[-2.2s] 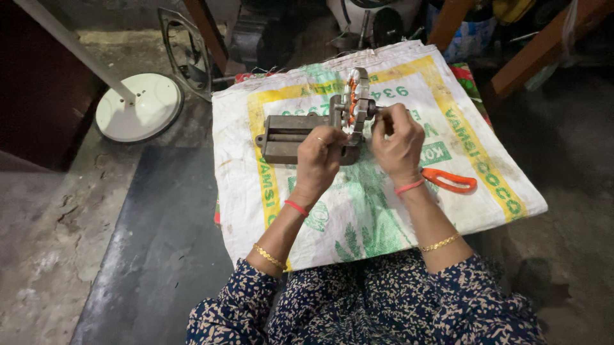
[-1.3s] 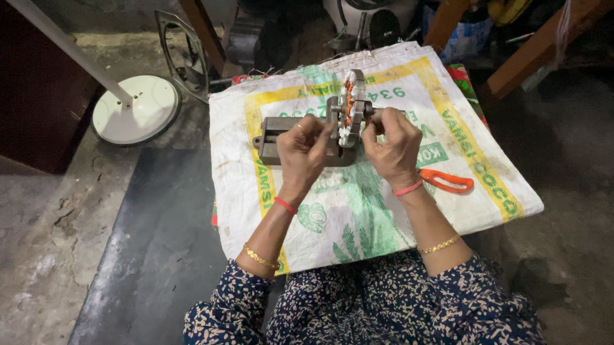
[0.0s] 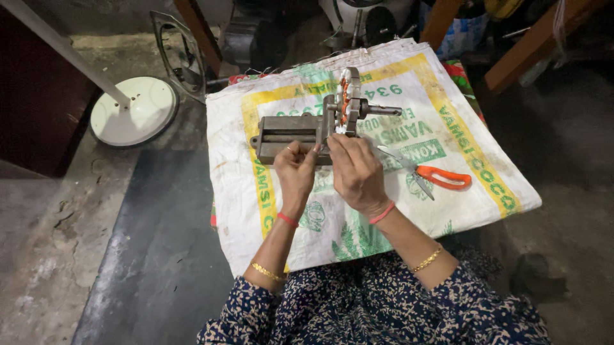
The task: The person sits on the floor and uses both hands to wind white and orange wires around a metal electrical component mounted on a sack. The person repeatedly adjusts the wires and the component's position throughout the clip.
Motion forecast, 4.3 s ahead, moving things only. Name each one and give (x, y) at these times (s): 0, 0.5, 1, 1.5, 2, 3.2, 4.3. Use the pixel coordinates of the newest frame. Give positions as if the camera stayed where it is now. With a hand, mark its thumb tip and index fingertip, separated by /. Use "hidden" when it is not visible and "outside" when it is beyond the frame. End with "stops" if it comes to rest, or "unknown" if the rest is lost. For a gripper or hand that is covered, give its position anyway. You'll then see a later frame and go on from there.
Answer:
left hand: (317, 145)/(309, 160) (317, 160)/(315, 166) (321, 145)/(331, 134) (318, 151)/(336, 134) (324, 147)/(334, 126) (316, 117)/(328, 119) (309, 103)/(321, 114)
right hand: (335, 154)/(332, 139) (329, 158)/(325, 144) (334, 155)/(336, 151) (358, 139)/(359, 136) (361, 133)/(364, 132) (361, 128)/(364, 122) (358, 131)/(362, 126)

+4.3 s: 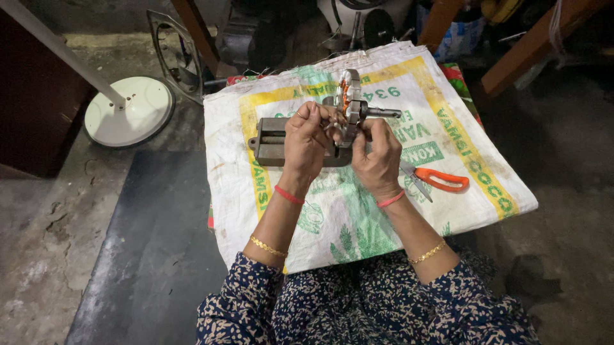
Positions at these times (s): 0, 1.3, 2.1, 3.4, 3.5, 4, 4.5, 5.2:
left hand: (314, 104)/(325, 115) (308, 103)/(317, 111) (307, 112)/(315, 120) (310, 153)/(321, 150) (312, 155)/(321, 156) (323, 143)/(334, 138) (321, 140)/(326, 147) (330, 145)/(336, 136)
right hand: (362, 133)/(365, 128) (359, 153)/(361, 146) (357, 152)/(360, 146) (337, 159)/(334, 129) (333, 157)/(336, 129) (334, 156)/(331, 146) (333, 157)/(337, 144) (360, 135)/(365, 137)

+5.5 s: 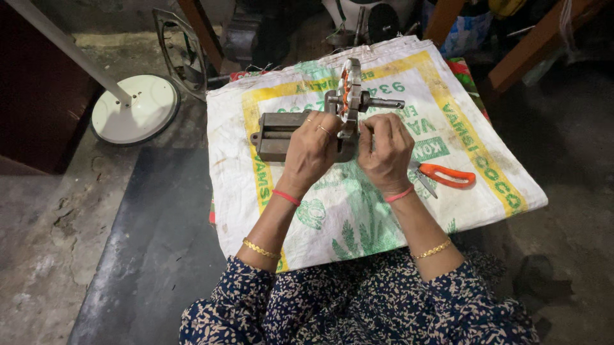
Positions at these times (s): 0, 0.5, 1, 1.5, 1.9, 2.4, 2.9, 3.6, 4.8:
left hand: (334, 135)/(337, 126) (335, 132)/(338, 124) (332, 112)/(331, 117) (329, 103)/(331, 114) (324, 103)/(326, 117) (312, 116)/(308, 126) (315, 167)/(311, 178) (329, 141)/(338, 132) (339, 132)/(340, 124)
right hand: (363, 123)/(370, 127) (364, 124)/(371, 127) (365, 116)/(371, 116) (363, 113)/(365, 113) (364, 114)/(366, 113) (367, 114)/(373, 121) (331, 157)/(328, 133) (343, 156)/(337, 149) (369, 130)/(369, 126)

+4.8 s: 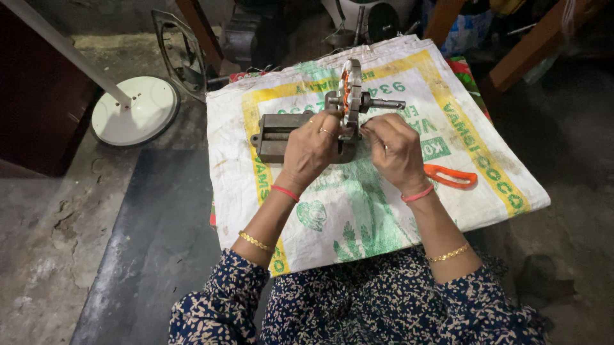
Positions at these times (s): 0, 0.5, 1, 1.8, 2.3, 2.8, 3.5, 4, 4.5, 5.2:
left hand: (339, 132)/(339, 123) (331, 107)/(329, 116) (315, 117)/(310, 125) (320, 173)/(315, 181) (303, 148)/(304, 151) (326, 136)/(331, 131) (330, 120)/(330, 121) (323, 108)/(329, 115) (320, 105)/(322, 117) (289, 134)/(284, 145)
right hand: (368, 130)/(368, 126) (367, 111)/(369, 114) (372, 119)/(373, 119) (327, 155)/(324, 140) (325, 159)/(325, 153) (359, 141)/(357, 145) (372, 122)/(377, 124) (364, 113)/(372, 113) stops

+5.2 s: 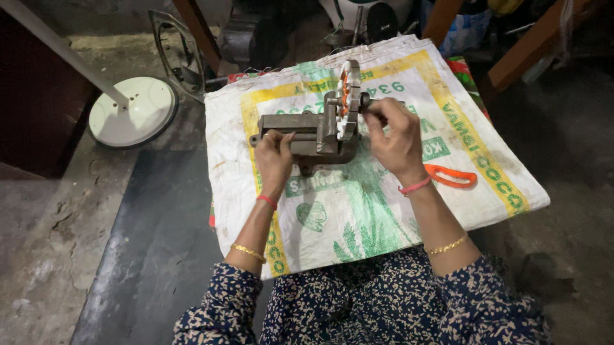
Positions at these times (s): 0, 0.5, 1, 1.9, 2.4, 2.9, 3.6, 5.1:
left hand: (289, 134)/(283, 145) (298, 164)/(295, 175) (314, 151)/(315, 153) (334, 138)/(334, 132) (337, 137)/(340, 128) (334, 121)/(335, 119) (324, 110)/(322, 123) (327, 138)/(336, 132)
right hand: (368, 114)/(371, 111) (327, 155)/(323, 132) (333, 155)/(328, 144) (363, 124)/(366, 125) (363, 123)/(370, 129) (367, 121)/(372, 122) (366, 114)/(374, 115) (340, 156)/(334, 147)

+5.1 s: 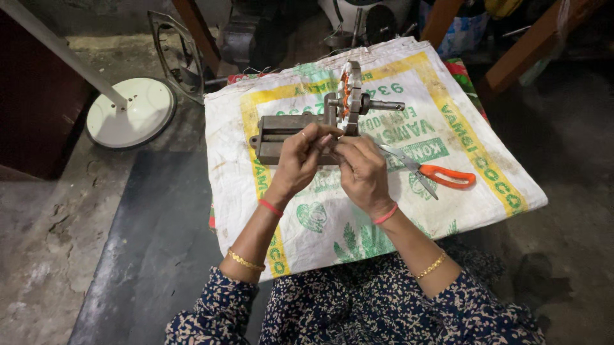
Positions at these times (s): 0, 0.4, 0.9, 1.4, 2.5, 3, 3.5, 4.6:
left hand: (329, 138)/(337, 132) (334, 140)/(337, 134) (334, 139)/(337, 128) (341, 115)/(334, 120) (316, 151)/(312, 163) (319, 178)/(316, 189) (323, 135)/(327, 132) (329, 144)/(336, 134)
right hand: (342, 156)/(336, 147) (361, 131)/(366, 135) (363, 130)/(369, 131) (366, 119)/(370, 120) (333, 163)/(324, 139) (332, 160)/(325, 149) (330, 144)/(331, 145) (343, 147)/(349, 144)

